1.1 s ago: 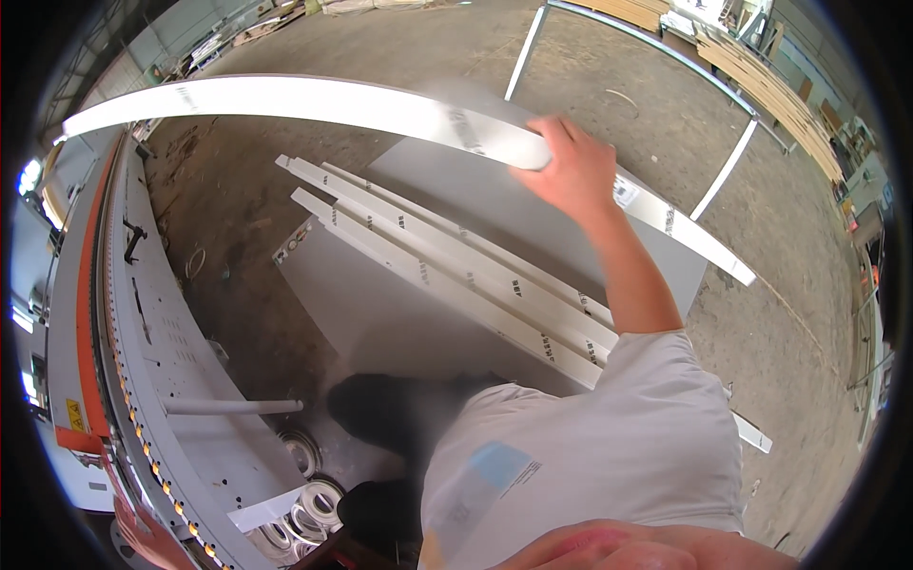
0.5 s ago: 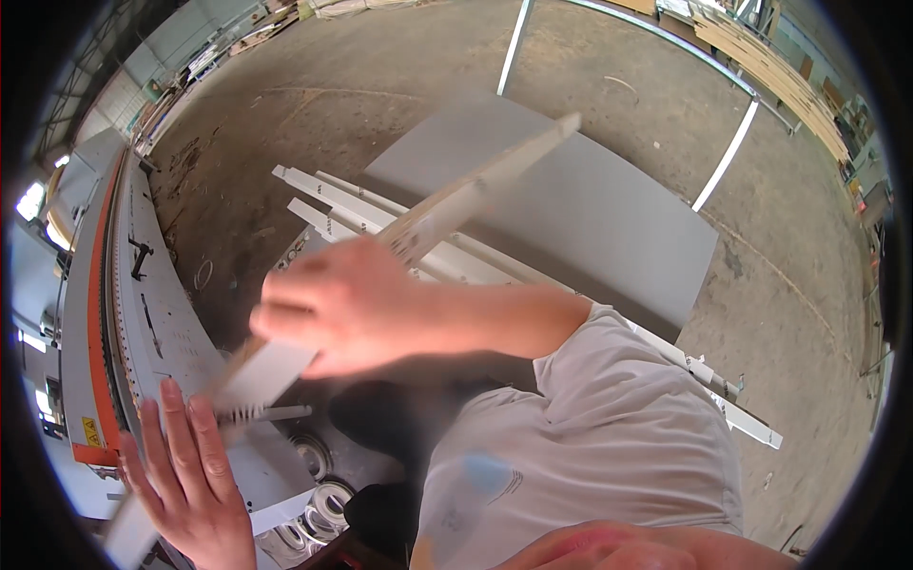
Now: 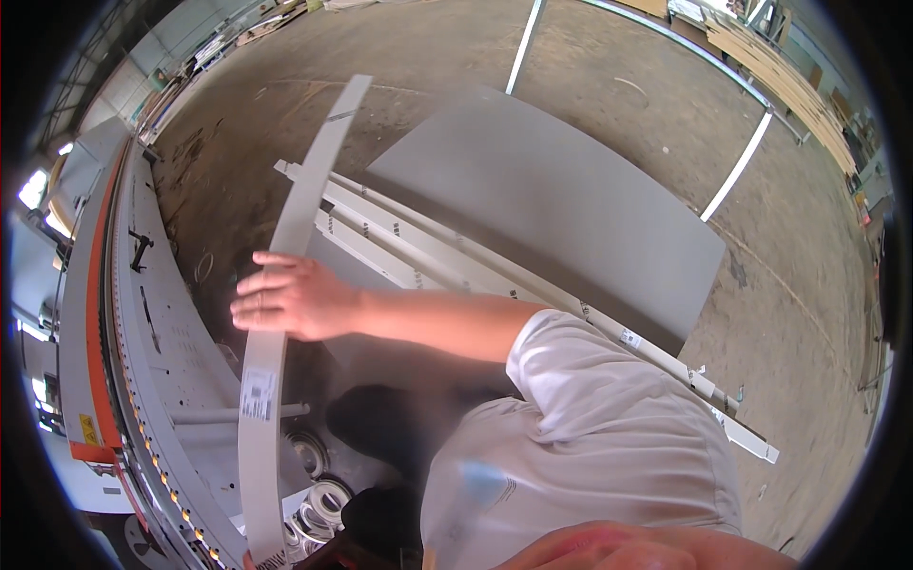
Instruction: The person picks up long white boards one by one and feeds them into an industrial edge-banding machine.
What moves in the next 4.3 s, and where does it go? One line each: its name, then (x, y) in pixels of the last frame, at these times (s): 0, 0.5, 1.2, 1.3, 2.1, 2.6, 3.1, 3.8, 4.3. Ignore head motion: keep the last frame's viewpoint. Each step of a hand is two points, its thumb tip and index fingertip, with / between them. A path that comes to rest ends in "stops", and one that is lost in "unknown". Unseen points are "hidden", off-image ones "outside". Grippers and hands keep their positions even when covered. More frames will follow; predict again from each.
long narrow white board: (261, 492) (257, 522) (172, 500) (174, 514) (195, 555) outside outside outside outside
left hand: outside/(249, 554) outside/(255, 562) outside outside outside outside outside outside outside
right hand: (270, 328)/(242, 321) (230, 449)/(221, 451) (313, 450)/(283, 426) (343, 447)/(314, 422) (373, 452)/(336, 425) (366, 436)/(339, 415) (361, 435)/(337, 414) (354, 429)/(341, 412) (353, 428)/(344, 412)

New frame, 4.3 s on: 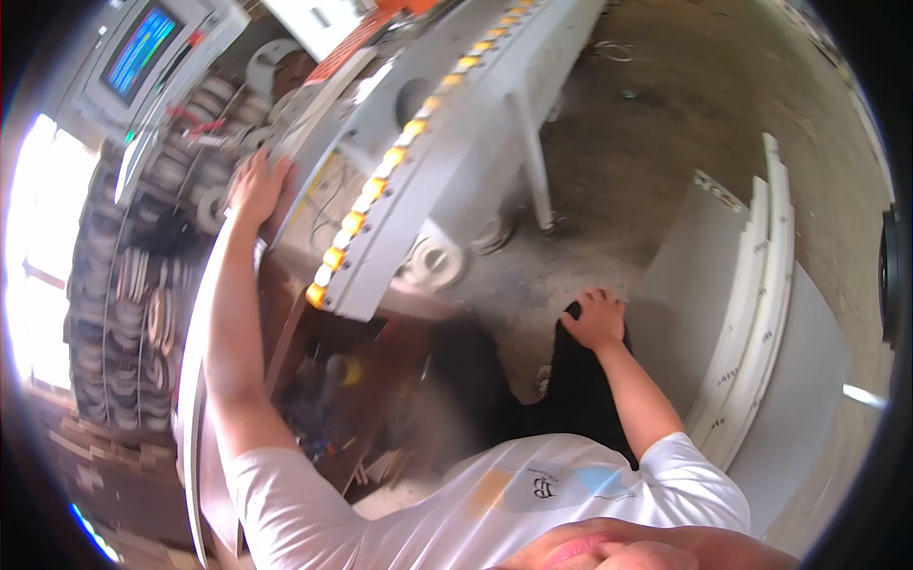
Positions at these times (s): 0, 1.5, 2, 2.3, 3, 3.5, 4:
long narrow white board: (235, 214) (250, 185) (263, 164) (253, 207) (261, 194) (272, 177) (279, 163)
left hand: (281, 163)/(259, 151) (318, 114)/(287, 109) (304, 136)/(275, 131) (265, 204)/(232, 201) (271, 199)/(240, 208) (271, 199)/(242, 208) (275, 209)/(275, 203)
right hand: (566, 318)/(578, 299) (570, 317)/(580, 303) (571, 310)/(579, 297) (573, 310)/(580, 296) (577, 310)/(584, 294) stops

